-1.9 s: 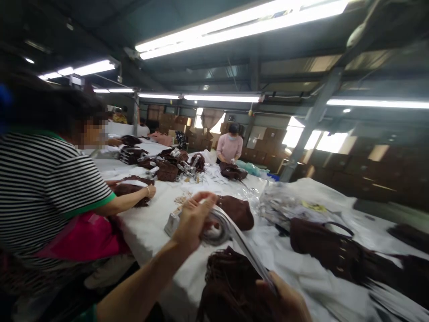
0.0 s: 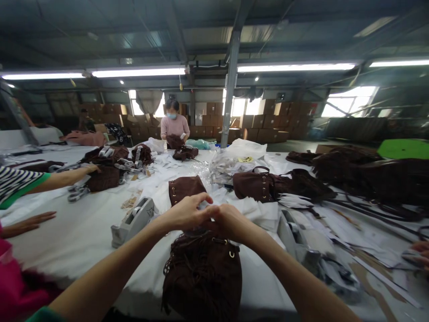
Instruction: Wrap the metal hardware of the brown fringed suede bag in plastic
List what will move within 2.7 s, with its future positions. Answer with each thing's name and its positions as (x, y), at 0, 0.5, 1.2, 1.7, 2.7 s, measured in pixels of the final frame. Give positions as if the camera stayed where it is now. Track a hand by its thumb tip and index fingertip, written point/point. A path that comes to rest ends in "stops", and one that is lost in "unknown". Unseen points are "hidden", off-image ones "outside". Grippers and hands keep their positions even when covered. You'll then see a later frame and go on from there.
plastic-wrapped bag strap: (208, 217) (189, 201) (178, 210) (178, 213) (194, 222)
left hand: (217, 202)/(211, 203) (192, 179)/(186, 182) (182, 190)/(177, 191) (183, 194)/(180, 197) (188, 201)/(190, 207)
right hand: (202, 219)/(206, 219) (217, 216)/(219, 228) (221, 230)/(217, 233) (222, 222)/(223, 236) (196, 221)/(196, 221)

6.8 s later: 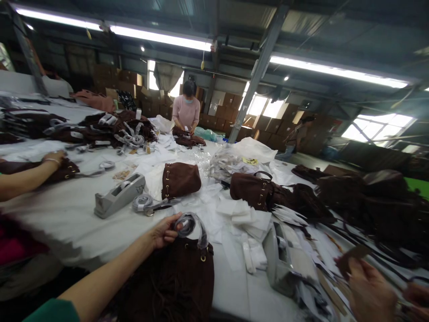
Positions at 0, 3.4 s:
plastic-wrapped bag strap: (186, 224) (197, 211)
left hand: (183, 212)/(179, 225) (192, 206)/(184, 216)

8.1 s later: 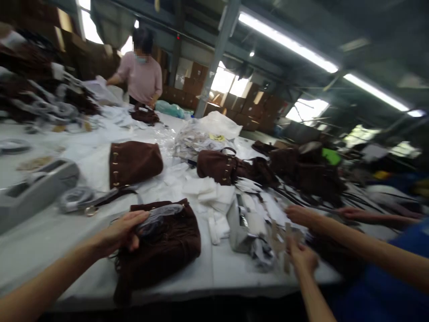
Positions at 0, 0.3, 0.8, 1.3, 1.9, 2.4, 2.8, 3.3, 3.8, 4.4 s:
plastic-wrapped bag strap: (156, 217) (162, 220) (157, 212) (164, 212) (163, 209) (158, 207) (155, 209) (146, 215) (149, 215) (151, 216)
small cardboard strip with white end: hidden (301, 243) (187, 229) (163, 222) (156, 203) (156, 206) (155, 210) (147, 212) (146, 215) (148, 217)
left hand: (152, 216)/(154, 221) (153, 217)/(153, 224) (155, 204)/(155, 212) (162, 209)/(162, 202) (162, 207)/(160, 192) (154, 203)/(153, 207) (153, 208)/(146, 212) (148, 209)/(142, 217) (148, 210)/(143, 218) (150, 212)/(148, 212)

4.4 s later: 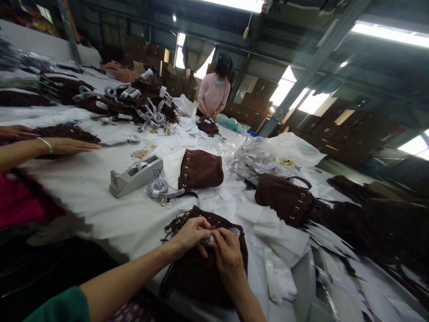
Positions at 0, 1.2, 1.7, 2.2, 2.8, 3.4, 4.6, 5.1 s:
plastic-wrapped bag strap: (214, 237) (221, 244) (223, 248) (225, 248) (219, 242) (208, 233) (225, 238) (225, 241)
small cardboard strip with white end: (212, 237) (212, 244) (210, 247) (211, 248) (212, 243) (210, 243) (220, 242) (222, 247)
piece of clear tape: hidden hidden (339, 315) outside outside (205, 244) hidden hidden
left hand: (215, 233)/(211, 231) (213, 240)/(210, 239) (213, 247)/(209, 245) (213, 247)/(208, 243) (213, 245)/(209, 241) (210, 246)/(205, 243) (223, 237)/(219, 240) (223, 240)/(223, 251)
right hand: (215, 240)/(212, 231) (214, 247)/(210, 238) (352, 319)/outside outside outside (212, 240)/(210, 251) (222, 242)/(213, 245) unknown

